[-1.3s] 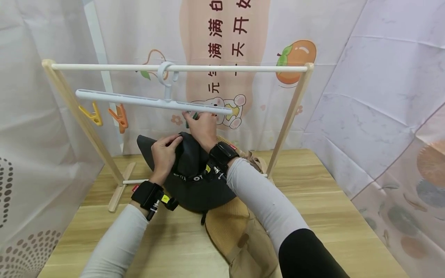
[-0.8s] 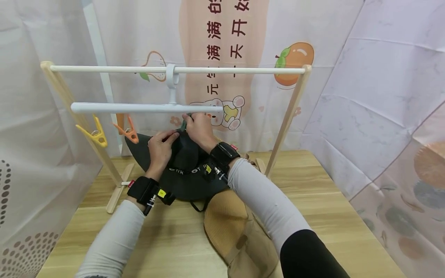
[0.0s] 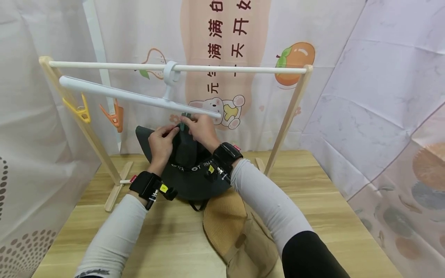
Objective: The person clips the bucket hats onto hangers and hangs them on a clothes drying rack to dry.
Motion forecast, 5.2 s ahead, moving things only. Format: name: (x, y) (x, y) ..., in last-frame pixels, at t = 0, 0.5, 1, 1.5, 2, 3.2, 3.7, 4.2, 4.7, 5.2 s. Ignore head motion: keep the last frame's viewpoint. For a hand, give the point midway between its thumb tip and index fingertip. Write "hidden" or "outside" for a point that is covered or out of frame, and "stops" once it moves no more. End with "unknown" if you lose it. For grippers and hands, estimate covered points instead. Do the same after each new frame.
left hand: (180, 127) (182, 126) (181, 127) (183, 134) (189, 150) (201, 195) (205, 209) (207, 214) (209, 218) (216, 210)
right hand: (187, 124) (188, 123) (197, 127) (203, 136) (206, 150) (220, 183) (226, 195) (227, 204) (226, 207) (227, 212)

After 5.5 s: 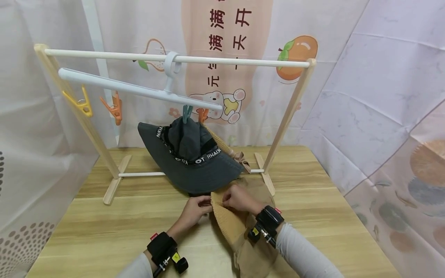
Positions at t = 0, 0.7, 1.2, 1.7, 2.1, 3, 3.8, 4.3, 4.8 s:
tan knit hat with cloth brim: (244, 232) (245, 235) (241, 239) (238, 243) (232, 244) (222, 238) (219, 232) (219, 225) (215, 217)
left hand: (219, 204) (220, 209) (217, 210) (217, 212) (216, 213) (211, 196) (204, 186) (197, 181) (190, 176)
right hand: (226, 207) (224, 209) (225, 204) (226, 203) (227, 201) (226, 185) (221, 188) (208, 183) (197, 176)

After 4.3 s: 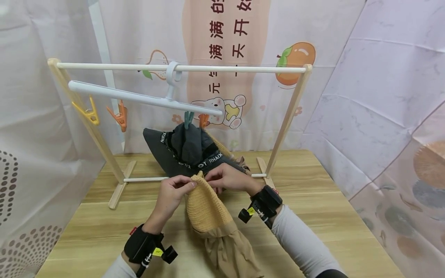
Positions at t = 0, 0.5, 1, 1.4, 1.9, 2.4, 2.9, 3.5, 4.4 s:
tan knit hat with cloth brim: (218, 226) (214, 218) (204, 212) (198, 207) (193, 205) (187, 198) (175, 189) (164, 182) (155, 173)
left hand: (198, 184) (191, 179) (182, 174) (178, 170) (172, 167) (165, 160) (151, 153) (135, 147) (126, 138)
right hand: (208, 186) (198, 179) (193, 175) (188, 173) (185, 170) (180, 165) (171, 157) (160, 139) (128, 116)

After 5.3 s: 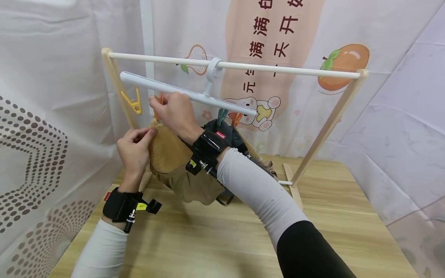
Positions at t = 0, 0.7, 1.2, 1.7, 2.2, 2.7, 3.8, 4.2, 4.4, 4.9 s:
tan knit hat with cloth brim: (178, 165) (180, 162) (182, 164) (189, 167) (192, 168) (198, 170) (206, 174) (209, 176) (213, 179) (225, 181)
pale blue hanger with colored clips: (206, 99) (205, 100) (207, 100) (210, 100) (212, 101) (213, 100) (215, 101) (214, 101) (214, 102) (220, 103)
left hand: (155, 128) (154, 123) (157, 123) (163, 124) (168, 130) (170, 132) (169, 143) (170, 141) (172, 144) (180, 151)
right hand: (158, 107) (161, 111) (162, 117) (166, 120) (171, 121) (179, 126) (197, 139) (201, 142) (205, 145) (223, 151)

